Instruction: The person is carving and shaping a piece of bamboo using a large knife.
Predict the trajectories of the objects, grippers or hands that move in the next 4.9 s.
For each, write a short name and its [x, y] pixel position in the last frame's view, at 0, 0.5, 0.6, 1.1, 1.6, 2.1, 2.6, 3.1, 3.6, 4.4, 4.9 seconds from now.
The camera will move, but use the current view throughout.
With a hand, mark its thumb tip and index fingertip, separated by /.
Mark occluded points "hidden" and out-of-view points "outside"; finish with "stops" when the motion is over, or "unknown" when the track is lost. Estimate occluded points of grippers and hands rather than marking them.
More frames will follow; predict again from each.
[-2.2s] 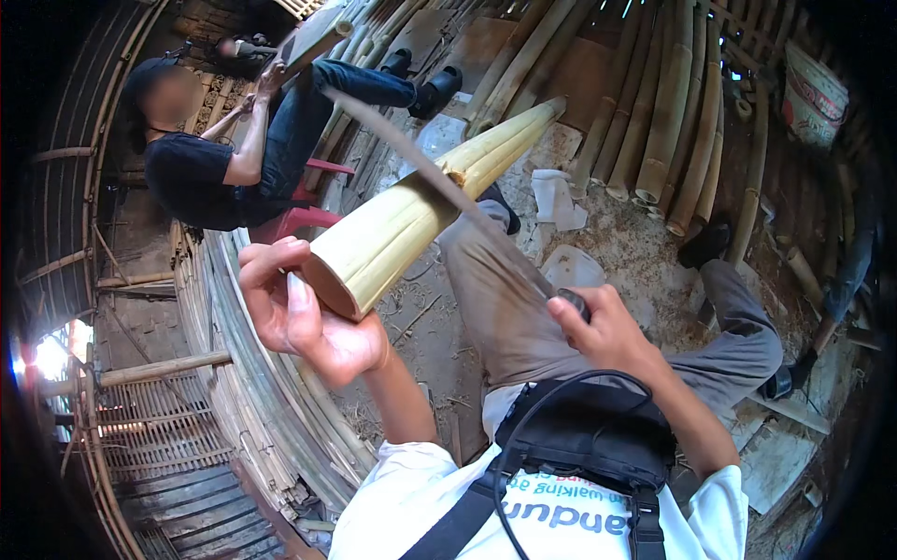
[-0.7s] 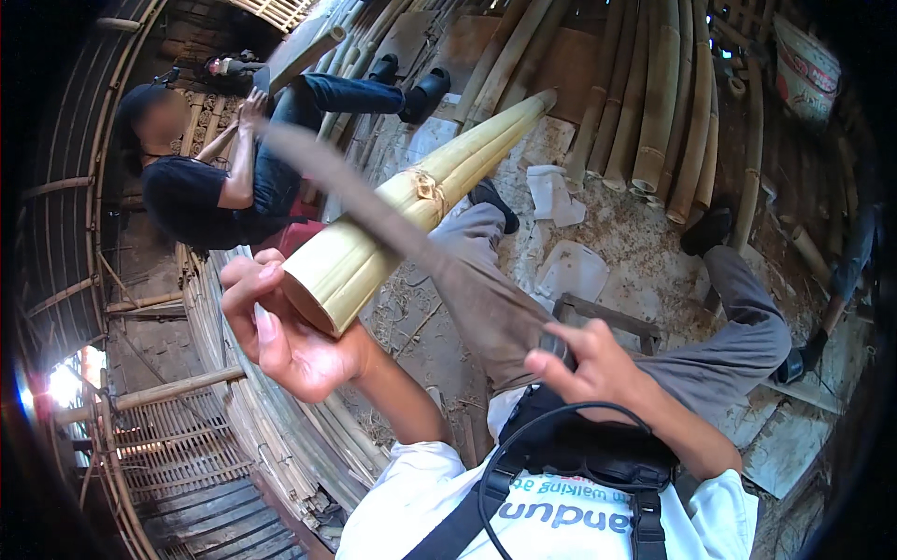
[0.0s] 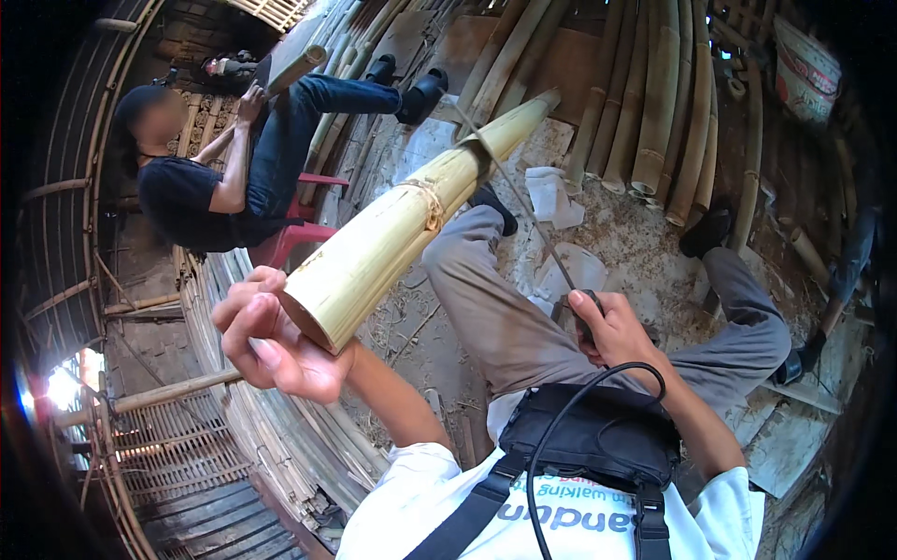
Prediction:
pale shaved bamboo pole: [423, 204] [384, 154] [396, 150] [414, 137] [388, 121] [383, 95] [404, 121] [403, 159] [412, 185] [424, 208] [440, 192]
large knife with black handle: [526, 207] [418, 207] [383, 230] [391, 205] [449, 201] [482, 167] [410, 210] [450, 215] [462, 214] [502, 199] [447, 221]
left hand: [261, 355]/[261, 299] [156, 255]/[218, 225] [159, 252]/[223, 221] [156, 267]/[212, 206] [184, 171]/[192, 168] [251, 115]/[225, 118] [243, 168]/[231, 169] [245, 231]/[236, 229] [284, 261]/[263, 291] [296, 289]/[302, 330] [296, 283]/[298, 312]
right hand: [569, 298]/[576, 336] [525, 336]/[552, 348] [522, 352]/[545, 351] [540, 357]/[559, 360] [537, 304]/[556, 338] [565, 295]/[577, 333] [515, 339]/[536, 332] [529, 324]/[548, 336] [547, 333]/[562, 353] [550, 290]/[567, 327] [538, 334]/[557, 351]

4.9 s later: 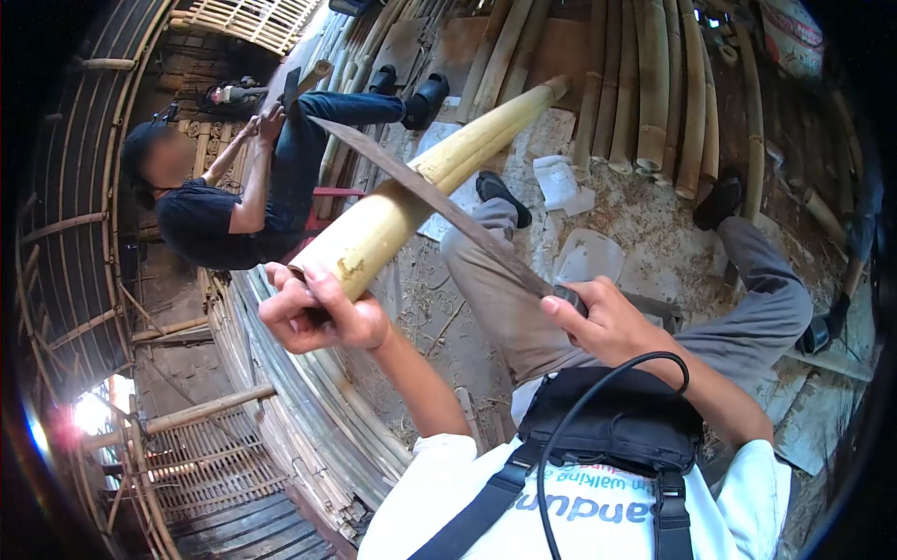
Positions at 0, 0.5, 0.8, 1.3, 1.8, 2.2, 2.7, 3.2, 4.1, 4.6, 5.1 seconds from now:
pale shaved bamboo pole: [429, 176] [442, 182] [426, 149] [428, 165] [419, 167] [402, 151] [424, 154] [411, 162] [423, 169] [433, 185] [426, 165]
large knife with black handle: [446, 207] [518, 186] [464, 213] [455, 197] [523, 173] [474, 191] [421, 237] [395, 259] [417, 233] [504, 172] [484, 173]
left hand: [304, 269]/[308, 297] [344, 289]/[329, 307] [300, 238]/[280, 243] [319, 255]/[304, 272] [315, 264]/[294, 259] [290, 228]/[277, 212] [284, 220]/[274, 236] [279, 235]/[263, 233] [306, 233]/[315, 253] [318, 259]/[325, 271] [280, 234]/[303, 237]
right hand: [542, 307]/[567, 326] [587, 284]/[608, 318] [575, 328]/[592, 331] [553, 303]/[574, 319] [585, 267]/[600, 304] [563, 306]/[586, 326] [538, 344]/[557, 332] [525, 325]/[544, 322] [535, 329]/[554, 319] [561, 262]/[580, 293] [548, 284]/[568, 304]

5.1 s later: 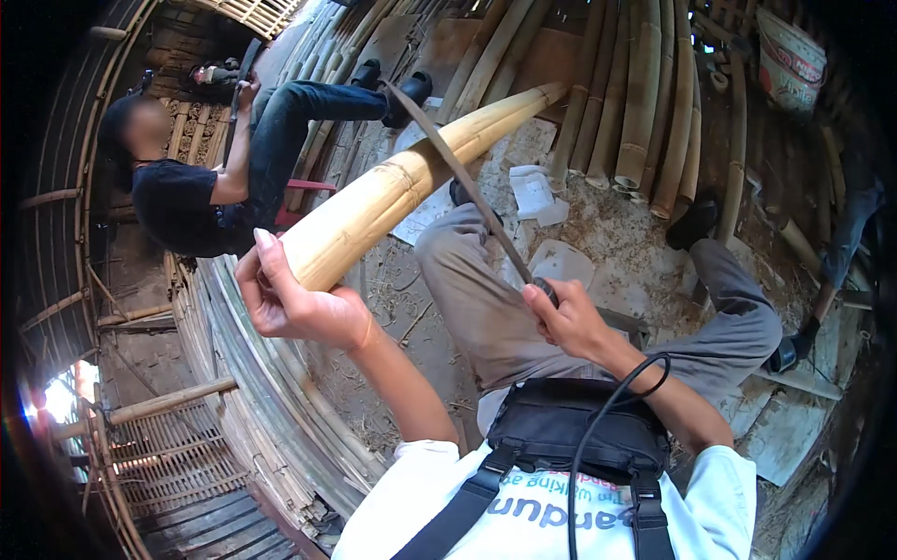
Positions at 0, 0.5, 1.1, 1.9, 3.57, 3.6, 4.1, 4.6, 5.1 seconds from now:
pale shaved bamboo pole: [412, 174] [412, 180] [421, 177] [451, 183] [425, 179] [423, 180] [433, 177] [449, 178] [403, 207]
large knife with black handle: [465, 182] [454, 196] [447, 204] [436, 232] [495, 185] [513, 185] [472, 215] [545, 207] [447, 259]
left hand: [254, 237]/[278, 241] [257, 240]/[281, 247] [314, 288]/[314, 279] [378, 319]/[372, 313] [341, 267]/[305, 279] [343, 270]/[307, 283] [353, 270]/[324, 279] [393, 285]/[348, 305] [299, 292]/[293, 310]
right hand: [523, 300]/[541, 320] [516, 310]/[526, 325] [533, 318]/[553, 331] [559, 342]/[584, 347] [549, 295]/[564, 313] [552, 281]/[567, 307] [559, 314]/[582, 338] [604, 291]/[615, 333] [563, 372]/[581, 372]

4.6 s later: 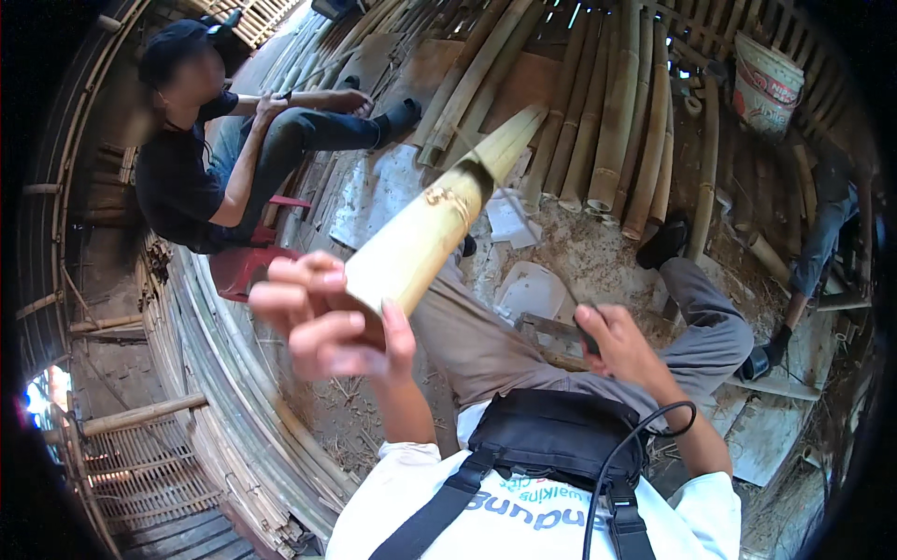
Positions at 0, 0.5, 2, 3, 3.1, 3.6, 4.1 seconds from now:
pale shaved bamboo pole: [448, 204] [399, 229] [397, 226] [393, 222] [370, 243] [339, 259] [331, 259]
large knife with black handle: [526, 231] [433, 279] [455, 223] [429, 285] [448, 287] [461, 252] [453, 216]
left hand: [392, 303]/[351, 322] [295, 309]/[288, 327] [285, 308]/[269, 325] [167, 392]/[151, 399] [148, 428]/[129, 416] [113, 371]/[109, 352] [87, 326]/[93, 306]
right hand: [582, 309]/[592, 348] [546, 386]/[561, 385] [508, 314]/[526, 344] [539, 384]/[545, 380] [533, 383]/[547, 381] [508, 311]/[529, 336] [490, 256]/[509, 286]

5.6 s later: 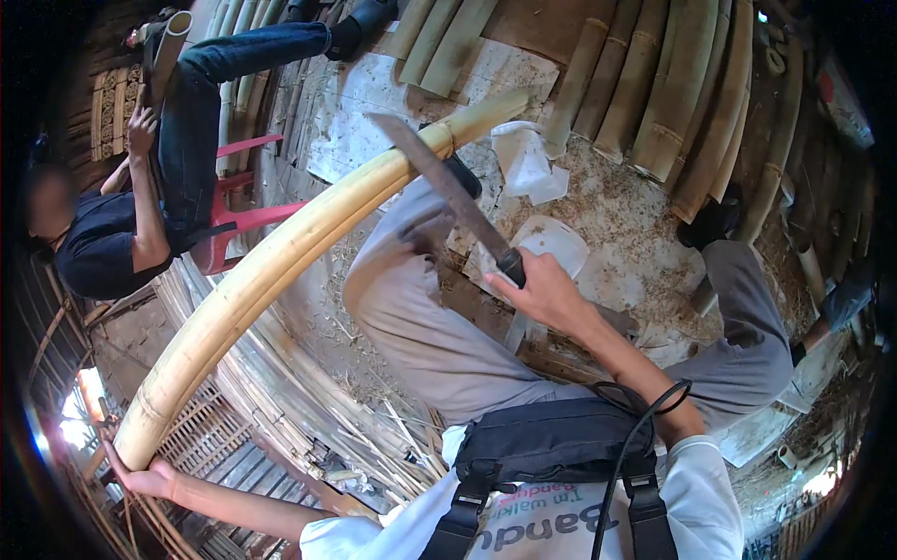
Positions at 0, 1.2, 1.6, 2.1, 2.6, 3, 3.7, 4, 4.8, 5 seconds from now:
pale shaved bamboo pole: [287, 252] [293, 291] [299, 272] [304, 272] [300, 275] [297, 280] [275, 320] [271, 345] [299, 331] [308, 313]
large knife with black handle: [451, 192] [522, 187] [367, 238] [476, 198] [552, 193] [403, 232] [486, 231] [502, 192] [552, 200] [465, 220]
left hand: [108, 450]/[104, 430] [154, 474]/[143, 453] [147, 457]/[140, 436] [157, 473]/[143, 454] [161, 485]/[135, 457] [148, 503]/[130, 479] [166, 490]/[136, 467] [163, 482]/[150, 459] [172, 499]/[157, 478] [173, 506]/[157, 484]
right hand: [497, 272]/[521, 272] [533, 217]/[545, 257] [452, 298]/[485, 308] [500, 233]/[523, 270] [561, 219]/[570, 257] [479, 299]/[509, 317] [520, 265]/[535, 290] [530, 219]/[542, 257] [569, 227]/[578, 262] [526, 289]/[546, 310]

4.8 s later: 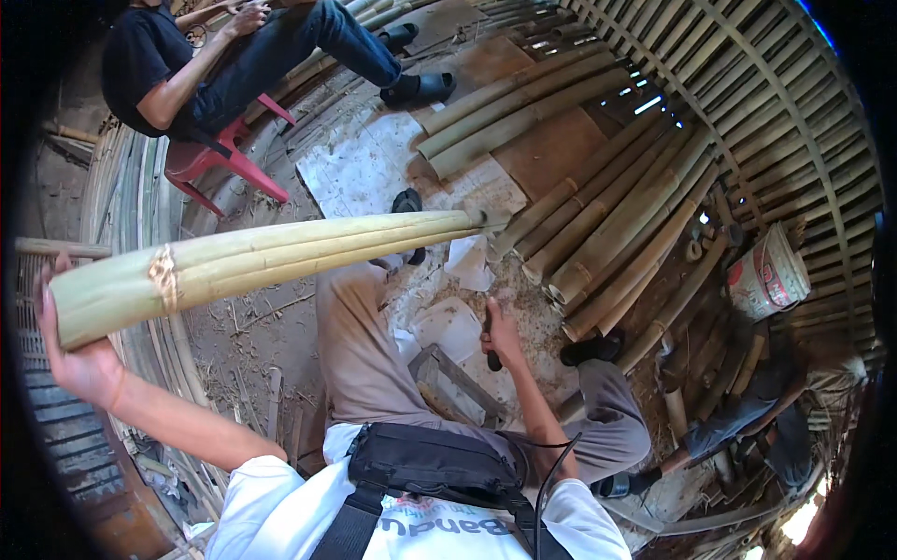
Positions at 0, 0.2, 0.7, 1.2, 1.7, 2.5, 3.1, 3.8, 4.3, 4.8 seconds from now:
pale shaved bamboo pole: [287, 252] [288, 250] [290, 246] [261, 263] [247, 261] [292, 259] [287, 239] [292, 243] stops
large knife with black handle: [489, 277] [434, 256] [477, 273] [504, 270] [448, 274] [460, 285] [440, 270] [432, 267] [434, 257] [434, 256]
left hand: [48, 304]/[48, 271] [39, 318]/[40, 279] [50, 291]/[57, 274] [48, 321]/[59, 316] unknown
right hand: [493, 300]/[489, 327] [455, 321]/[457, 348] [482, 301]/[482, 334] [504, 296]/[495, 322] [454, 308]/[449, 333] [463, 332]/[458, 362] [453, 328]/[453, 362] [451, 310]/[455, 340] [448, 317]/[448, 350] [455, 315]/[456, 349]

